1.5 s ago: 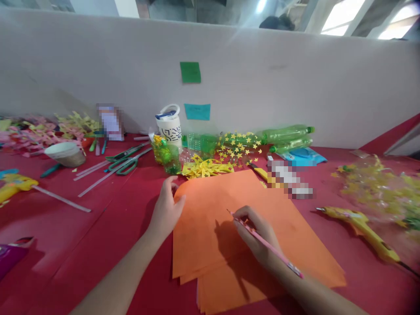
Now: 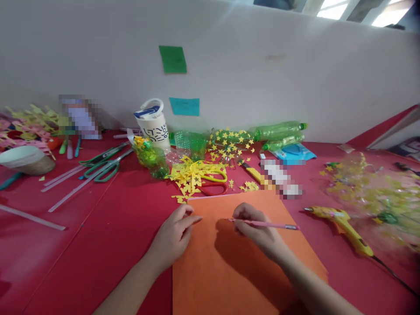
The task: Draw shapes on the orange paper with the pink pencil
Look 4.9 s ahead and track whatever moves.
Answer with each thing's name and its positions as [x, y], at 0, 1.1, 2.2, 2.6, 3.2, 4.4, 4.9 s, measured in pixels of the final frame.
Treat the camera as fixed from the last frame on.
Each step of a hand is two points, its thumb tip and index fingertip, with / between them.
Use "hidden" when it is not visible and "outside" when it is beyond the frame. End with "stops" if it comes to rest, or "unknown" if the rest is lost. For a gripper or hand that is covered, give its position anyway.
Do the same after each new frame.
pink pencil: [264, 224] [252, 209] [251, 214] [249, 205] [251, 211] [247, 208] [249, 208]
top orange paper sheet: [238, 249] [233, 245] [234, 251] [234, 255] [233, 253] [233, 258] [233, 257]
left hand: [190, 225]/[204, 220] [190, 226]/[206, 218] [191, 226]/[205, 218] [192, 223]/[205, 218] [195, 225]/[206, 219] [208, 237]/[212, 234] [209, 239]/[214, 230]
right hand: [237, 221]/[236, 222] [227, 210]/[229, 211] [228, 212]/[230, 213] [226, 207]/[229, 210] [229, 212]/[231, 214] stops

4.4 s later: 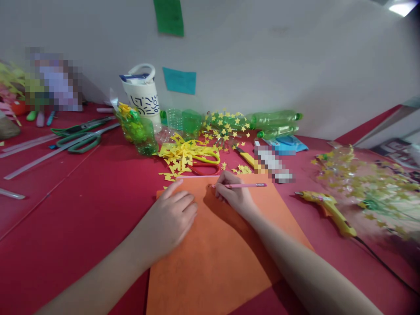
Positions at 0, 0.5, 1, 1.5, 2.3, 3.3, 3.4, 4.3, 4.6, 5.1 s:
pink pencil: [239, 186] [240, 186] [241, 186] [239, 188] [238, 191] [240, 191] [240, 192] [240, 190] [243, 183] [253, 185]
left hand: [195, 212]/[199, 211] [196, 215]/[202, 208] [196, 216]/[202, 208] [197, 216]/[203, 207] [196, 216]/[203, 203] [196, 217]/[203, 203] [196, 217]/[203, 203] [197, 216]/[203, 203] stops

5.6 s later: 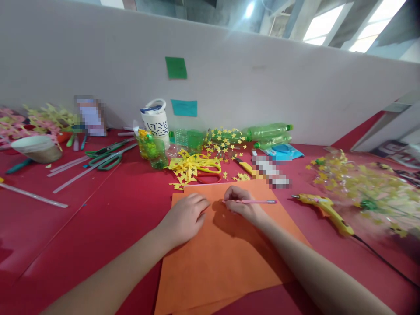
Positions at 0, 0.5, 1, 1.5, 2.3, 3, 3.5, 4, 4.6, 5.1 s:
pink pencil: [249, 201] [247, 202] [247, 202] [247, 202] [250, 204] [247, 205] [245, 208] [250, 207] [251, 208] [249, 211]

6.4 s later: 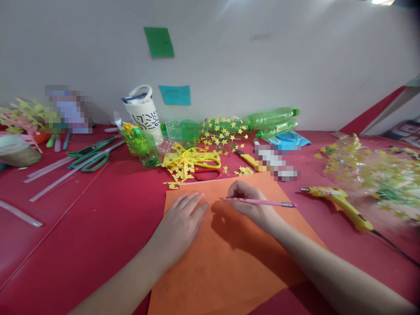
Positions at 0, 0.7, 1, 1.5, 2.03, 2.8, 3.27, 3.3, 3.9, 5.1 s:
pink pencil: [259, 202] [253, 206] [253, 207] [253, 206] [255, 206] [257, 207] [257, 208] [257, 208] [253, 213] [258, 213]
left hand: [202, 216]/[209, 205] [202, 226]/[213, 228] stops
right hand: [230, 202]/[232, 200] [229, 211]/[233, 213] [230, 213]/[233, 214] [229, 206]/[233, 209] [230, 206]/[234, 208] [235, 212]/[239, 211] [233, 213]/[236, 212] [233, 212]/[236, 212] [228, 213]/[231, 214] [233, 211]/[236, 211]

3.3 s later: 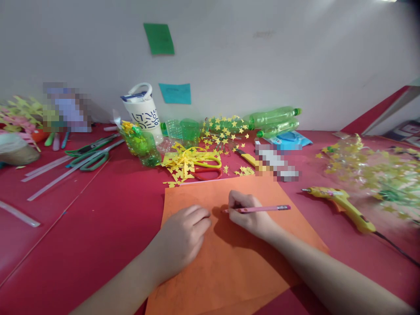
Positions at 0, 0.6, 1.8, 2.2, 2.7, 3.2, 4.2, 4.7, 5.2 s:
pink pencil: [258, 209] [254, 214] [259, 214] [258, 218] [257, 220] [264, 199] [254, 212] [255, 211] [257, 210]
left hand: [201, 229]/[213, 227] [202, 228]/[215, 227] [201, 229]/[215, 226] [202, 229]/[215, 228] [203, 229]/[216, 225] [204, 229]/[215, 224] [198, 225]/[214, 218] stops
right hand: [233, 213]/[237, 213] [229, 213]/[232, 215] [234, 211]/[237, 212] [233, 216]/[235, 218] [231, 219]/[234, 220] [233, 198]/[236, 202] [231, 221]/[233, 221] [230, 213]/[234, 215] [232, 214]/[236, 215]

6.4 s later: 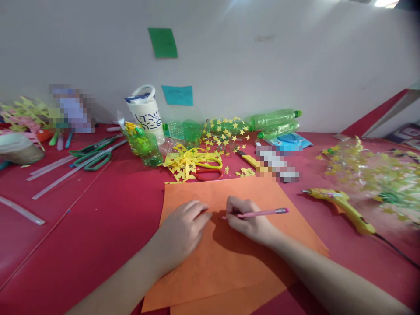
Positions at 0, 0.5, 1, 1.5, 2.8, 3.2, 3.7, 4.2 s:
pink pencil: [256, 214] [254, 219] [257, 218] [260, 214] [258, 225] [258, 214] [255, 221] [254, 219]
top orange paper sheet: [228, 229] [229, 229] [228, 229] [229, 230] [228, 229] [229, 229] [222, 222] [222, 222]
left hand: [201, 224]/[214, 215] [201, 223]/[214, 215] [201, 224]/[214, 215] [201, 223]/[213, 215] [203, 223]/[214, 218] [209, 228]/[215, 218] [206, 224]/[207, 209] [208, 229]/[214, 221]
right hand: [231, 219]/[234, 219] [228, 219]/[231, 221] [232, 217]/[236, 218] [236, 215]/[239, 215] [232, 225]/[233, 226] [230, 216]/[235, 218] [230, 225]/[230, 222] [229, 227]/[232, 227]

